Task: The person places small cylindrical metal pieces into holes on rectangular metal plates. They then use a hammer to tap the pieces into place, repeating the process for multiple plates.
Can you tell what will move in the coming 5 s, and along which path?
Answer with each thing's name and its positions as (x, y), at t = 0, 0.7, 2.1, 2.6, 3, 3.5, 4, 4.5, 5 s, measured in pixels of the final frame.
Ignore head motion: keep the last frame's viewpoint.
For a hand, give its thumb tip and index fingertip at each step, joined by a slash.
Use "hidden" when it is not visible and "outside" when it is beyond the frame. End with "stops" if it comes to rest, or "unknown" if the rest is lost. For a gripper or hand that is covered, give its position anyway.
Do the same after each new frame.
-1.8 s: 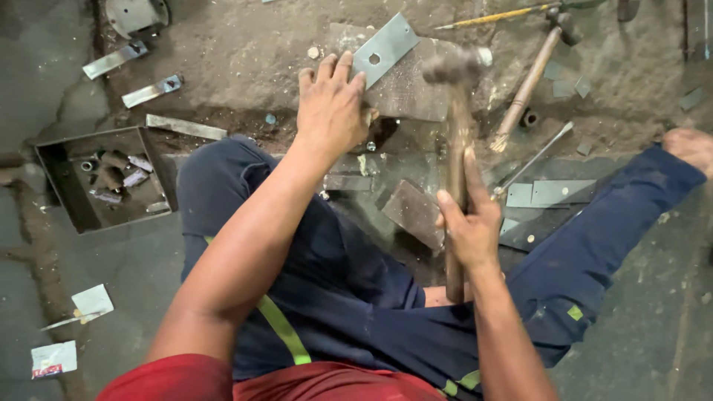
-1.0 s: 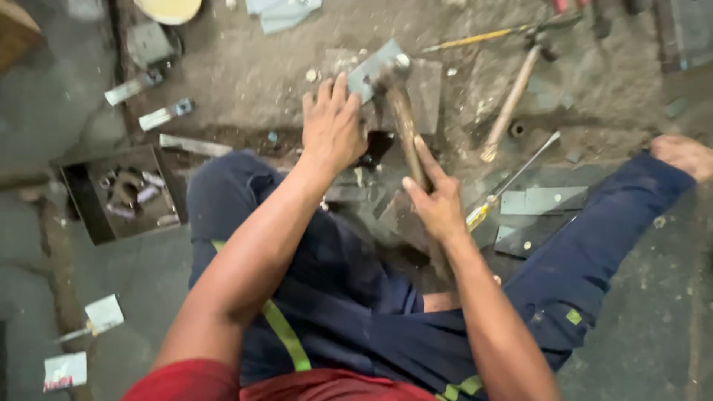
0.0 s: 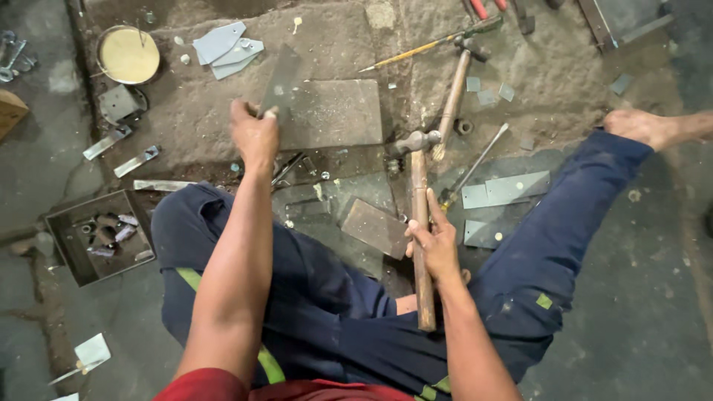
ball-peen hammer with thick wooden handle: (421, 217) (418, 226) (403, 220) stops
rectangular metal plate with large hole: (280, 87) (349, 171) (473, 196) (504, 202) (567, 167) (564, 169) (491, 187) (485, 183) (488, 192)
rectangular metal plate with pale dot: (518, 187) (518, 187) (518, 187) (518, 187) (492, 183) (482, 168) (317, 106) (306, 103) (305, 117)
left hand: (272, 107)/(253, 110) (327, 169)/(319, 172) (364, 184)/(363, 189) (356, 190)/(352, 188) (460, 193)/(451, 180) (473, 158)/(462, 155) (273, 98)/(273, 105) (265, 100)/(265, 107) (275, 103)/(268, 104)
right hand: (412, 225)/(429, 191) (418, 219)/(437, 195) (507, 204)/(505, 195) (538, 199)/(533, 193) (587, 191)/(587, 185) (584, 192)/(583, 186) (518, 180)/(517, 174) (493, 201)/(500, 171) (491, 192)/(500, 178)

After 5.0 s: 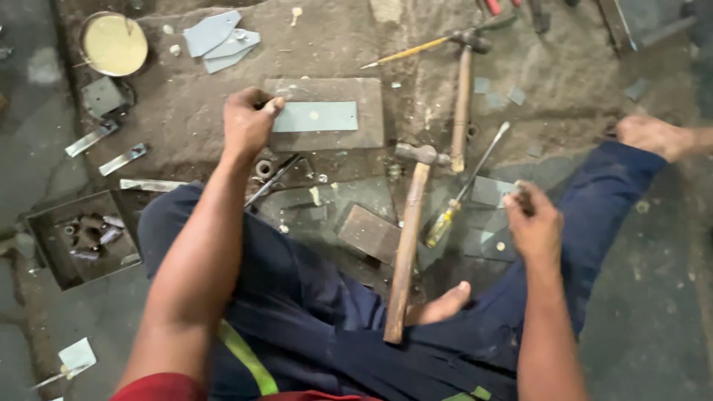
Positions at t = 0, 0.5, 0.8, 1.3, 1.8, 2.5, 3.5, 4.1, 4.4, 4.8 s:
ball-peen hammer with thick wooden handle: (408, 236) (417, 228) (418, 238) (420, 233) (421, 219) (477, 221) (473, 227) (412, 162) (457, 181) (455, 189)
cylindrical steel punch: (303, 213) (303, 213) (324, 215) (298, 72) (302, 79) (316, 90) (316, 92) (305, 88) stops
left hand: (282, 98)/(275, 99) (300, 143)/(288, 141) (327, 227)/(322, 203) (316, 84)/(307, 72) (318, 100)/(308, 89) (315, 109)/(312, 96) (313, 112)/(314, 97) (313, 111)/(309, 93) (312, 104)/(305, 92) (309, 111)/(307, 97)
right hand: (509, 199)/(520, 185) (411, 227)/(426, 228) (412, 230)/(423, 225) (420, 233)/(418, 224) (428, 241)/(431, 228) (523, 220)/(538, 192) (496, 227)/(513, 215) (424, 210)/(439, 191) (487, 200)/(510, 172) (461, 201)/(482, 185)

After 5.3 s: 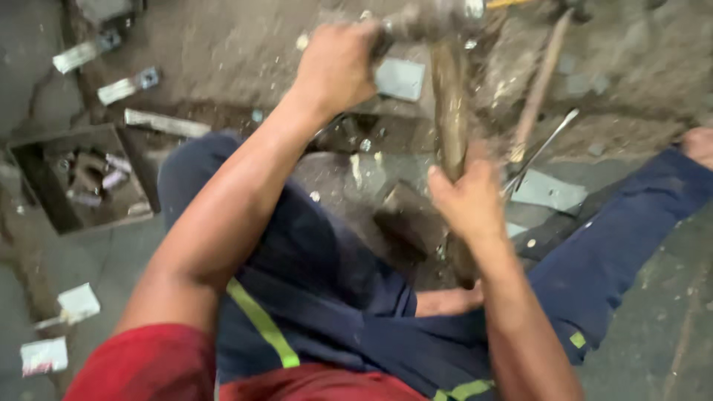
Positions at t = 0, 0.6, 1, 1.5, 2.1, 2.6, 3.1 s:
ball-peen hammer with thick wooden handle: (452, 134) (496, 207) (490, 212) (664, 255) (487, 217) (495, 214) (634, 186)
cylindrical steel punch: (381, 40) (361, 26) (355, 34) (354, 27) (353, 19) (361, 36) (373, 39)
left hand: (368, 63)/(372, 45) (366, 31)/(352, 17) (366, 34)/(361, 29) unknown
right hand: (438, 168)/(466, 152) (466, 236)/(474, 225) (464, 240)/(471, 226) (528, 218)/(542, 208) (460, 242)/(468, 233) (470, 246)/(477, 233) (486, 180)/(505, 157)

